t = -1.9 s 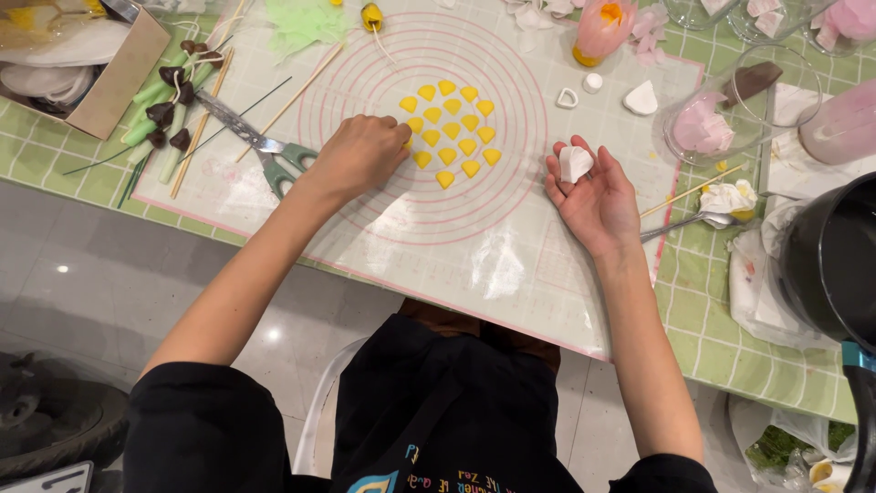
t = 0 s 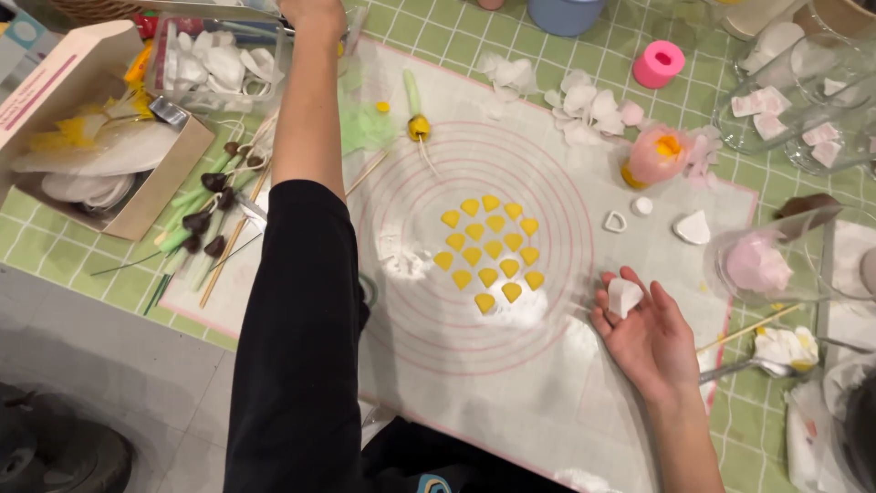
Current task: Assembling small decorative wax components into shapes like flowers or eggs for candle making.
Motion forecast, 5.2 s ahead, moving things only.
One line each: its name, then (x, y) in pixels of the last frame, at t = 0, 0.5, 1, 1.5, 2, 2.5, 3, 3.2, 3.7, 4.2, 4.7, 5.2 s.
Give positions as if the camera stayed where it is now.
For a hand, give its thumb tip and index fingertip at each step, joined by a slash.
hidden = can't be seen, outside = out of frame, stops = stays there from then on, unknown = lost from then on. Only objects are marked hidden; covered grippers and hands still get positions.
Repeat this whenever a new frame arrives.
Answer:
white petal mold, lower half: (624, 296) (628, 296) (633, 293) (627, 300) (628, 303) (630, 305) (630, 304) (628, 303) (628, 304) (620, 298) (588, 313) (587, 318)
thin metal needle tool: hidden hidden hidden (424, 341) (435, 337) (429, 335) (436, 343) (438, 342) (437, 342) (374, 286) (357, 277) (357, 277)
right hand: (658, 287)/(626, 272) (659, 286)/(630, 273) (666, 288)/(637, 273) (663, 295)/(636, 280) (662, 297)/(636, 281) (661, 298)/(636, 284) (661, 299)/(637, 283) (661, 298)/(635, 282) (660, 298)/(635, 282) (651, 299)/(619, 276) (617, 314)/(580, 292) (615, 317)/(579, 295)

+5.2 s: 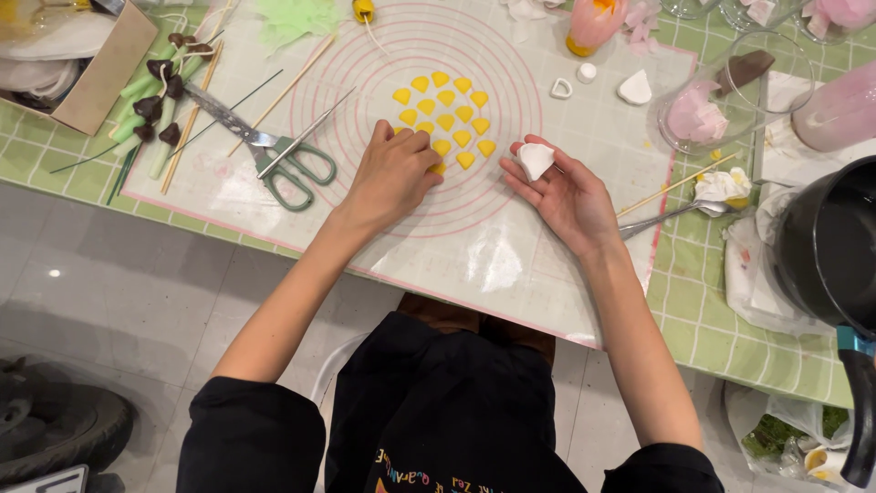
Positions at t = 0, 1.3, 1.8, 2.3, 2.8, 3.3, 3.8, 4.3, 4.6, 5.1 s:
white petal mold, lower half: (535, 160) (551, 162) (552, 161) (554, 158) (556, 154) (567, 149) (578, 144) (566, 157) (564, 159) (575, 154)
white petal mold, upper half: (635, 88) (635, 88) (635, 88) (635, 88) (635, 88) (607, 97) (575, 107) (569, 145) (565, 148) (574, 144)
yellow wax petal: (437, 168) (548, 163) (551, 162) (554, 160) (557, 158) (569, 151) (579, 144) hidden hidden hidden
left hand: (440, 180)/(436, 169) (538, 154)/(541, 157) (541, 150)/(539, 147) (540, 161)/(545, 150) (557, 165)/(554, 158) (639, 94)/(658, 87) (565, 95)/(564, 94) (562, 137)/(556, 136) (562, 139)/(555, 139) (581, 160)/(581, 134)
right hand: (560, 152)/(527, 140) (588, 148)/(553, 131) (567, 160)/(553, 139) (567, 158)/(556, 139) (572, 159)/(553, 140) (587, 154)/(568, 146) (605, 146)/(577, 129) (588, 148)/(560, 133) (596, 141)/(557, 133) (581, 152)/(572, 134)

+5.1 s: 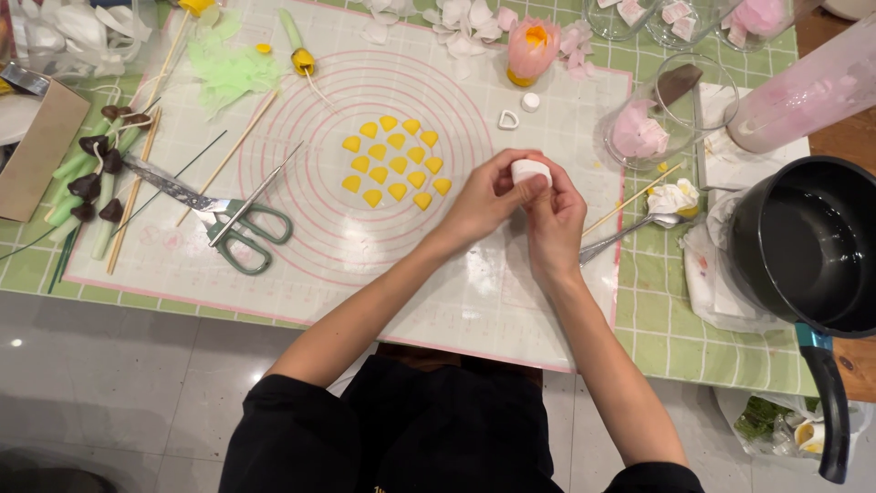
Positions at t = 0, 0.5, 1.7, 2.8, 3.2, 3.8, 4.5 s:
white petal mold, lower half: (534, 177) (539, 187) (535, 169) (557, 165) (553, 171) (539, 178) (533, 180)
white petal mold, upper half: (530, 171) (534, 180) (532, 163) (498, 164) (521, 226) stops
yellow wax petal: hidden hidden hidden (557, 163) (553, 169) (529, 177) (525, 178)
left hand: (540, 182)/(537, 156) (545, 187)/(544, 176) (547, 174)/(537, 141) (510, 191)/(501, 155) (515, 185)/(518, 163) (530, 192)/(524, 174) (520, 187)/(524, 172)
right hand: (539, 175)/(529, 157) (544, 181)/(533, 171) (549, 171)/(535, 149) (591, 160)/(557, 142) (586, 166)/(553, 152) (547, 178)/(540, 171) (540, 179)/(536, 172)

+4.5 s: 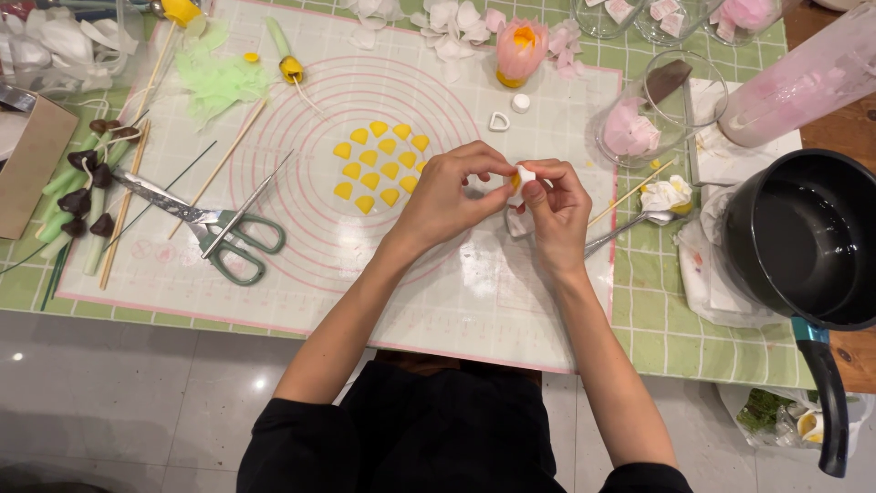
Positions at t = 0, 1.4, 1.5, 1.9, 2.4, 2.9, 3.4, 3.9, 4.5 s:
white petal mold, lower half: (524, 181) (544, 197) (547, 196) (537, 200) (540, 199) (541, 201) (543, 202) (556, 199) (548, 201)
yellow wax petal: (516, 179) (518, 170) (522, 169) (510, 173) (507, 173) (510, 172) (510, 169) (408, 96) (407, 98)
left hand: (511, 188)/(514, 173) (499, 170)/(497, 173) (501, 171)/(498, 172) (502, 171)/(496, 173) (502, 174)/(493, 174) (503, 175)/(496, 177) (499, 176)/(497, 173) (393, 88)/(392, 77) (220, 178)/(212, 178)
right hand: (530, 180)/(526, 172) (518, 180)/(512, 172) (524, 177)/(515, 173) (511, 183)/(501, 171) (510, 182)/(507, 170) (512, 182)/(509, 174) (512, 182)/(514, 166) (535, 174)/(527, 168) (551, 169)/(544, 164)

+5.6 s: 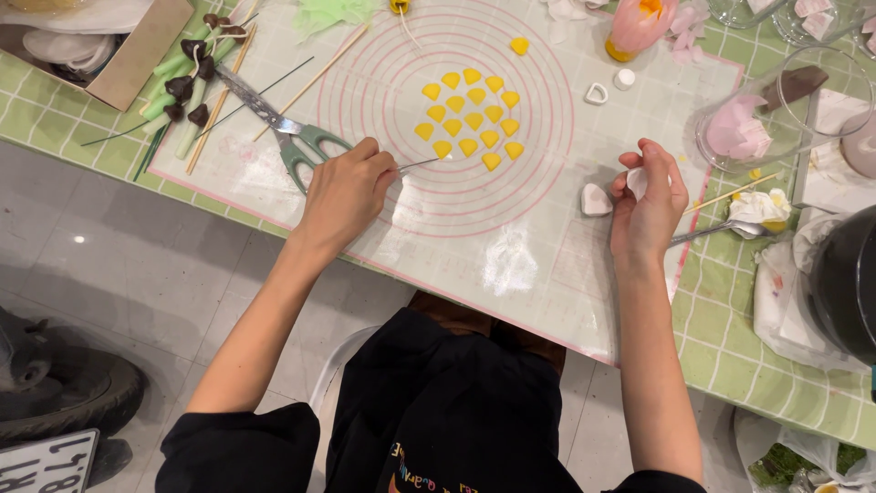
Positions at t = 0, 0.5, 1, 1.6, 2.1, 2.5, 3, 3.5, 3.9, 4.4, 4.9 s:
white petal mold, lower half: (637, 182) (636, 181) (654, 168) (588, 165) (573, 179) (577, 178) (645, 160) (616, 172) (619, 172) (615, 171) (618, 178)
white petal mold, upper half: (595, 200) (595, 200) (595, 200) hidden hidden hidden (593, 216) (617, 164) (616, 167) (613, 165) (616, 172)
thin metal needle tool: (408, 164) (409, 159) (350, 157) stops
yellow wax petal: (442, 148) (442, 148) (442, 148) (508, 161) (572, 174) (573, 175) (638, 160) hidden hidden hidden hidden
left hand: (393, 173)/(389, 171) (392, 171)/(389, 168) (424, 159)/(418, 139) (489, 152)/(484, 146) (559, 189)/(563, 183) (562, 194)/(568, 188) (588, 231)/(608, 200) (614, 166)/(623, 144) (612, 168)/(627, 147) (623, 153)/(634, 135) (614, 166)/(630, 158)
right hand: (652, 149)/(642, 145) (651, 148)/(641, 144) (699, 154)/(655, 127) (620, 154)/(575, 139) (597, 164)/(557, 154) (608, 164)/(572, 156) (686, 153)/(641, 140) (652, 152)/(612, 151) (655, 149)/(609, 143) (636, 158)/(607, 141) (624, 168)/(611, 156)

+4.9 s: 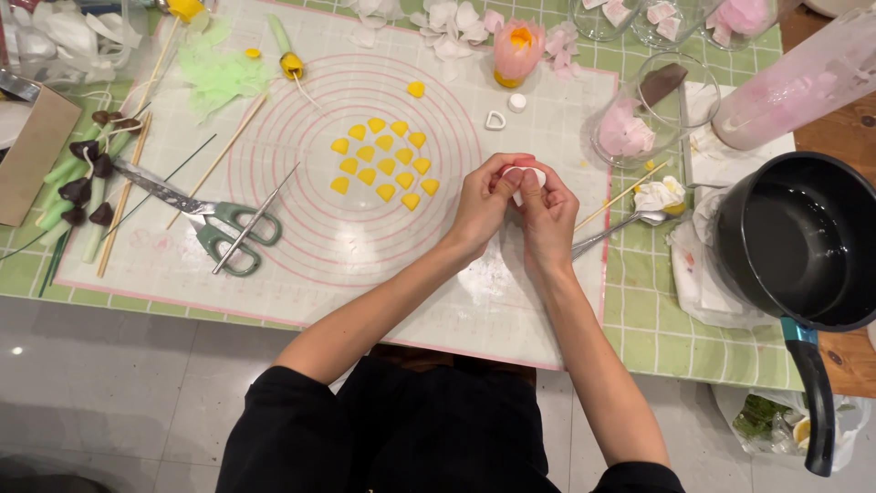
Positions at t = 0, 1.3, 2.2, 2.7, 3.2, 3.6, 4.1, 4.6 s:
white petal mold, lower half: (527, 181) (531, 177) (529, 165) (565, 159) (539, 177) (533, 180) (537, 172) (547, 169)
white petal mold, upper half: (524, 175) (530, 170) (514, 160) (507, 211) (503, 219) stops
yellow wax petal: hidden hidden hidden (564, 160) (535, 177) (524, 177) (514, 163) (407, 83)
left hand: (520, 170)/(533, 160) (530, 182)/(534, 163) (519, 156)/(515, 142) (514, 207)/(507, 192) (522, 174)/(521, 165) (521, 192)/(517, 176) (503, 168)/(500, 162) (394, 76)/(393, 76)
right hand: (529, 171)/(517, 162) (539, 180)/(536, 156) (531, 170)/(530, 145) (597, 161)/(566, 136) (560, 175)/(540, 165) (544, 175)/(540, 172) (558, 166)/(543, 153) (575, 160)/(546, 145)

